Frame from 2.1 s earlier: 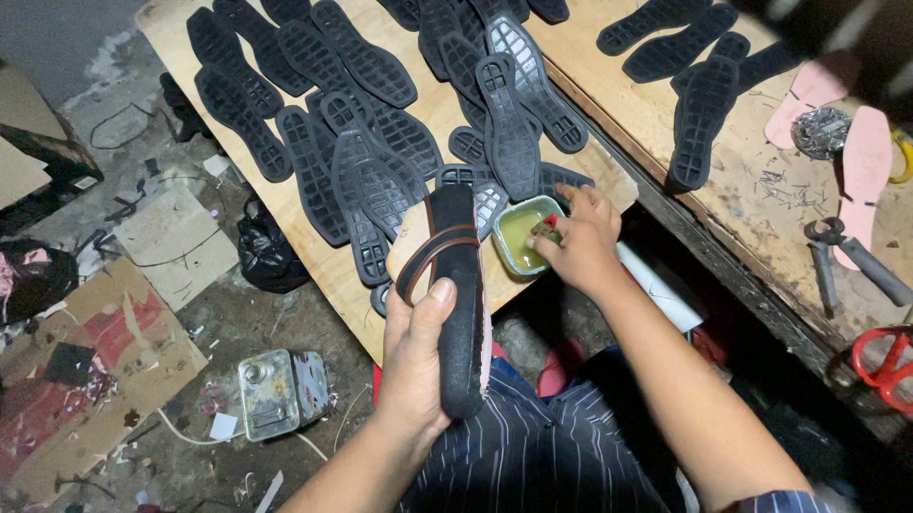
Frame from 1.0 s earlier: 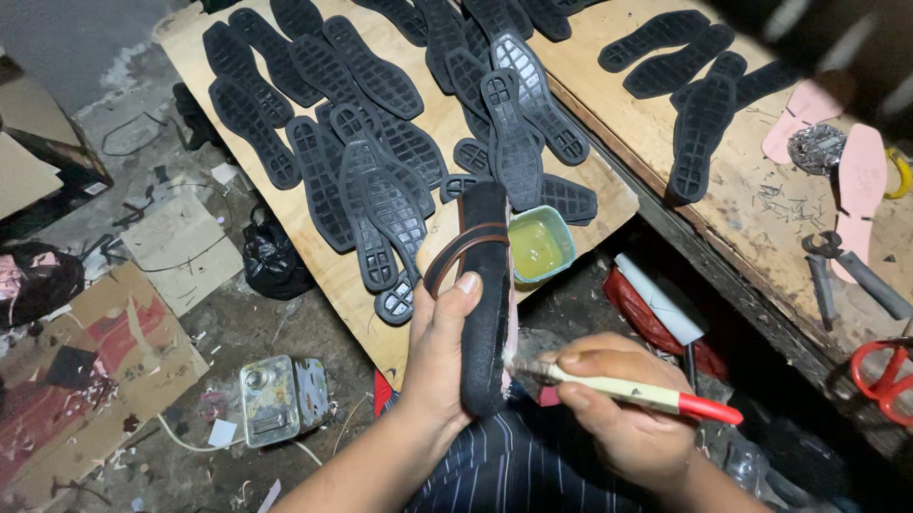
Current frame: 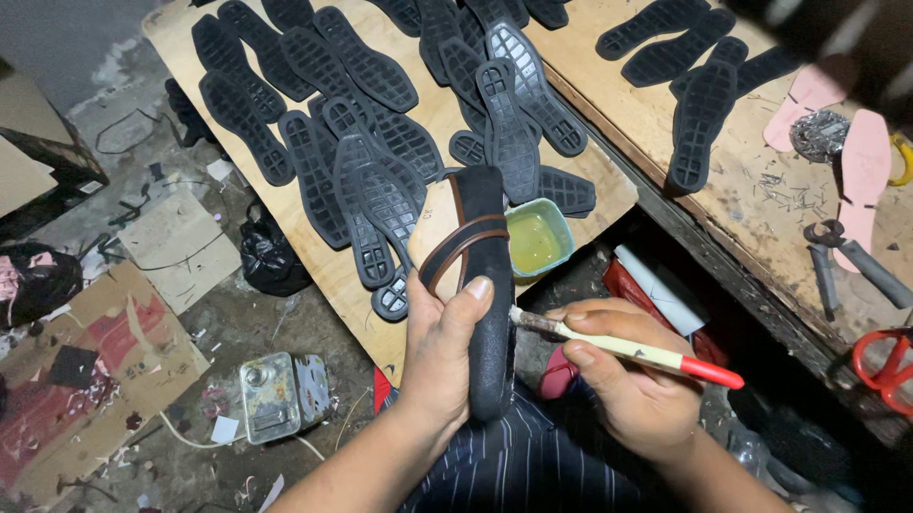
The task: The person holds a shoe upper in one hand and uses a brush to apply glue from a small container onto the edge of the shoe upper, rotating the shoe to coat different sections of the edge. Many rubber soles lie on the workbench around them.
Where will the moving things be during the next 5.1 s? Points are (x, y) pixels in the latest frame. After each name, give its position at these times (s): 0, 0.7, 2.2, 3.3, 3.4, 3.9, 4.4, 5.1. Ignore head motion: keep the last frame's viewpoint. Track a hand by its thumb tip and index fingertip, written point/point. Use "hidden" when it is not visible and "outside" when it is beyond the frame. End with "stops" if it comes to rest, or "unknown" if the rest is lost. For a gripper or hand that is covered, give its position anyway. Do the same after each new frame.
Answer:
black shoe upper with brown-edged strap and pink insole: (478, 285) (471, 281) (467, 279) (464, 285) (465, 285) (472, 278) (476, 309) (454, 311)
cream glue brush with red tip: (625, 348) (622, 375) (622, 382) (607, 410) (600, 410) (613, 392) (729, 296) (625, 285)
left hand: (478, 284)/(460, 241) (470, 271)/(453, 246) (462, 259)/(451, 239) (454, 255)/(462, 250) (457, 251)/(473, 251) (467, 273)/(468, 249) (414, 256)/(503, 245) (448, 379)/(434, 282)
right hand: (575, 351)/(574, 324) (568, 376)/(567, 349) (569, 373)/(570, 350) (558, 396)/(569, 372) (552, 397)/(558, 371) (556, 394)/(559, 371) (675, 292)/(699, 249) (564, 366)/(624, 240)

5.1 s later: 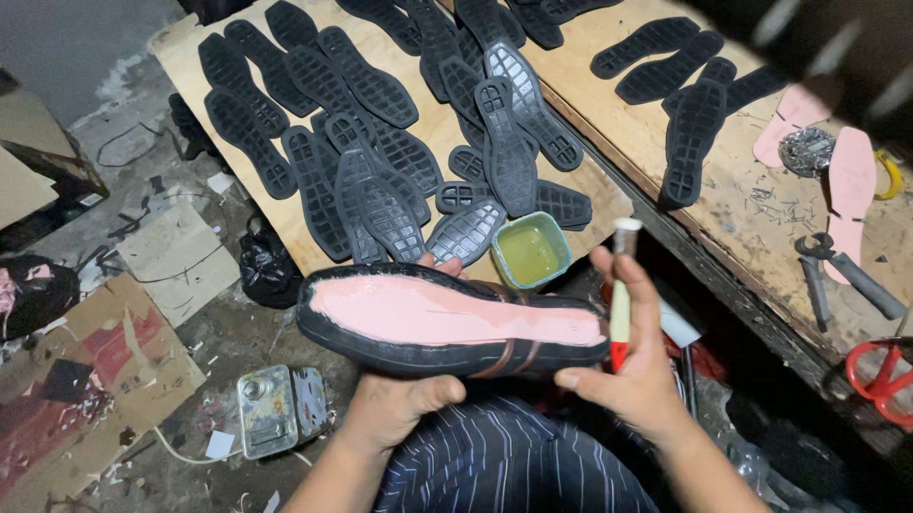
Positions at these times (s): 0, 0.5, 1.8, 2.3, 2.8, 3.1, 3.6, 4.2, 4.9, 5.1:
black shoe upper with brown-edged strap and pink insole: (454, 322) (434, 340) (507, 361) (510, 362) (510, 366) (508, 364) (507, 364) (504, 360) stops
cream glue brush with red tip: (622, 296) (571, 240) (651, 331) (672, 371) (665, 370) (660, 374) (664, 378) (653, 378) (650, 383) (646, 389)
left hand: (449, 389)/(434, 293) (474, 405)/(458, 339) (524, 437)/(492, 288) (527, 420)/(503, 300) (525, 423)/(505, 303) (523, 425)/(506, 302) (523, 429)/(504, 299) (523, 428)/(498, 290) (524, 424)/(492, 282) (523, 421)/(486, 280)
right hand: (563, 377)/(620, 252) (559, 255)/(557, 242) (605, 348)/(625, 313) (609, 368)/(638, 341) (600, 369)/(627, 343) (597, 376)/(623, 347) (599, 377)/(627, 348) (590, 379)/(617, 350) (586, 379)/(615, 352) (582, 384)/(609, 356)

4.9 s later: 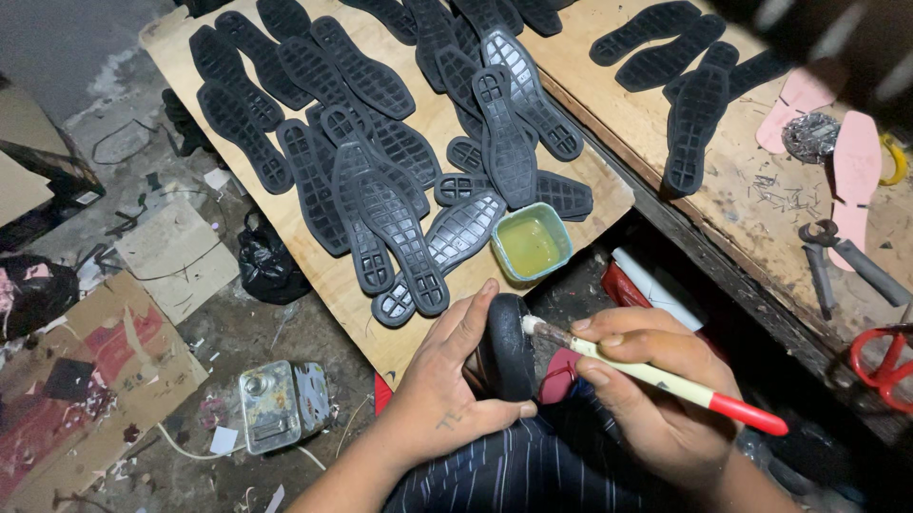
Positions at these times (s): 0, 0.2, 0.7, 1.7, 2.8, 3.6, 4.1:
black shoe upper with brown-edged strap and pink insole: (506, 351) (503, 347) (503, 342) (501, 336) (506, 344) (526, 328) (532, 326)
cream glue brush with red tip: (653, 375) (649, 381) (634, 399) (623, 398) (659, 346) (641, 333) (692, 300)
left hand: (527, 417)/(492, 275) (525, 414)/(486, 273) (531, 409)/(480, 267) (534, 407)/(471, 267) (532, 420)/(481, 270) (556, 398)/(491, 232) (557, 398)/(495, 219)
right hand: (588, 371)/(617, 344) (585, 377)/(612, 348) (573, 383)/(598, 358) (567, 378)/(589, 360) (602, 344)/(625, 319) (599, 326)/(607, 299) (641, 302)/(644, 273)

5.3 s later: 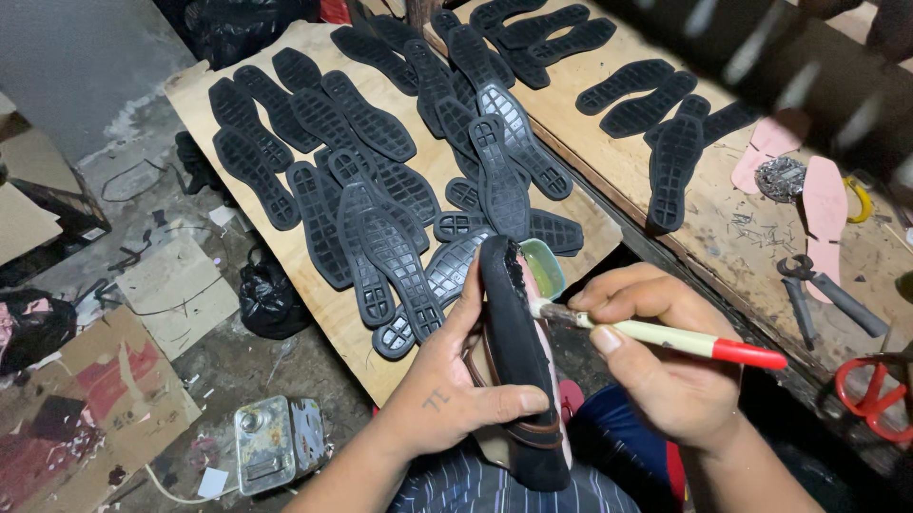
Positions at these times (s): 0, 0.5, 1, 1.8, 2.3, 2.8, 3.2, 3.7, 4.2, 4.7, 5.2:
black shoe upper with brown-edged strap and pink insole: (519, 359) (522, 364) (520, 366) (515, 363) (520, 358) (533, 368) (531, 373) (528, 377) (524, 377) (517, 376) (486, 393)
cream glue brush with red tip: (659, 335) (644, 313) (641, 318) (639, 337) (658, 330) (654, 311) (651, 324) (644, 341) (636, 357) (633, 372) (556, 265)
left hand: (537, 403)/(492, 254) (540, 407)/(493, 256) (536, 403)/(493, 259) (529, 396)/(488, 255) (518, 352)/(472, 240) (537, 373)/(501, 254) (533, 372)/(500, 255) (526, 369)/(494, 260) (517, 359)/(484, 259) (509, 349)/(478, 260) (446, 413)/(472, 332)
right hand: (601, 338)/(602, 317) (595, 313)/(598, 290) (593, 321)/(595, 297) (596, 342)/(593, 319) (592, 328)/(602, 302) (592, 310)/(598, 285) (591, 324)/(592, 299) (585, 339)/(583, 315) (579, 357)/(578, 333) (580, 371)/(576, 355) (541, 280)/(545, 269)

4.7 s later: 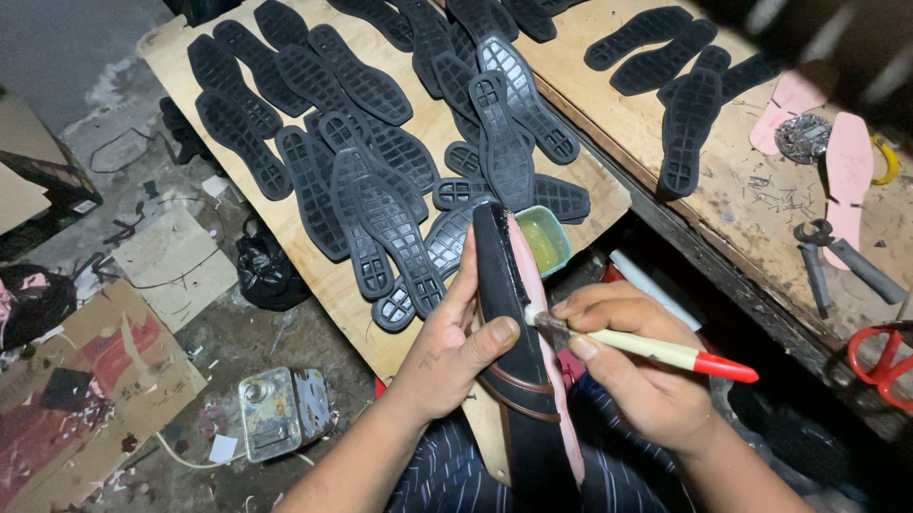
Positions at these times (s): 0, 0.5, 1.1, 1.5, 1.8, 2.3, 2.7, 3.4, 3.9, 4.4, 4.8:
black shoe upper with brown-edged strap and pink insole: (521, 349) (489, 366) (471, 343) (515, 341) (511, 344) (510, 344) (511, 347) (512, 351) (512, 351) (510, 345) (506, 340)
cream glue brush with red tip: (642, 345) (561, 233) (604, 261) (640, 235) (643, 268) (635, 256) (634, 276) (653, 299) (635, 304) (633, 320) (638, 343)
left hand: (513, 322)/(480, 229) (448, 388)/(474, 304) (433, 333)/(443, 273) (504, 366)/(484, 276) (500, 371)/(480, 278) (504, 363)/(478, 273) (496, 352)/(480, 276) (499, 356)/(481, 282) (494, 351)/(482, 280) (490, 343)/(480, 271) (486, 337)/(477, 268)
right hand: (586, 344)/(583, 327) (545, 248)/(549, 237) (590, 256)/(585, 258) (617, 242)/(608, 226) (611, 272)/(603, 262) (602, 268)/(597, 246) (600, 287)/(596, 264) (614, 308)/(614, 284) (600, 314)/(600, 290) (601, 327)/(597, 306) (604, 352)/(599, 330)

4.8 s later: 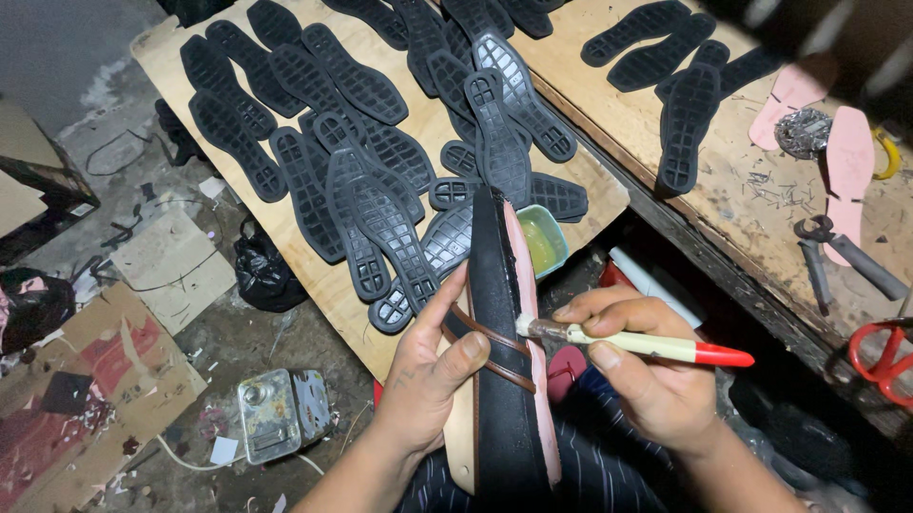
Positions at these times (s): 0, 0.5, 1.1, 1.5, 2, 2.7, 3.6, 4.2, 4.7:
black shoe upper with brown-edged strap and pink insole: (504, 342) (501, 342) (506, 338) (504, 338) (441, 318) (492, 323) (503, 326) stops
cream glue brush with red tip: (636, 343) (643, 351) (650, 285) (627, 222) (549, 240) (618, 282) (643, 332) (641, 346) (645, 338)
left hand: (482, 339)/(474, 269) (482, 345)/(471, 267) (497, 365)/(475, 267) (491, 363)/(476, 270) (395, 321)/(440, 291) (455, 319)/(478, 284) (478, 342)/(471, 281) stops
right hand: (602, 353)/(597, 331) (603, 360)/(600, 341) (606, 297)/(606, 272) (594, 234)/(597, 211) (535, 251)/(546, 238) (597, 308)/(593, 282) (592, 350)/(600, 320) (579, 346)/(595, 322) (588, 347)/(595, 324)

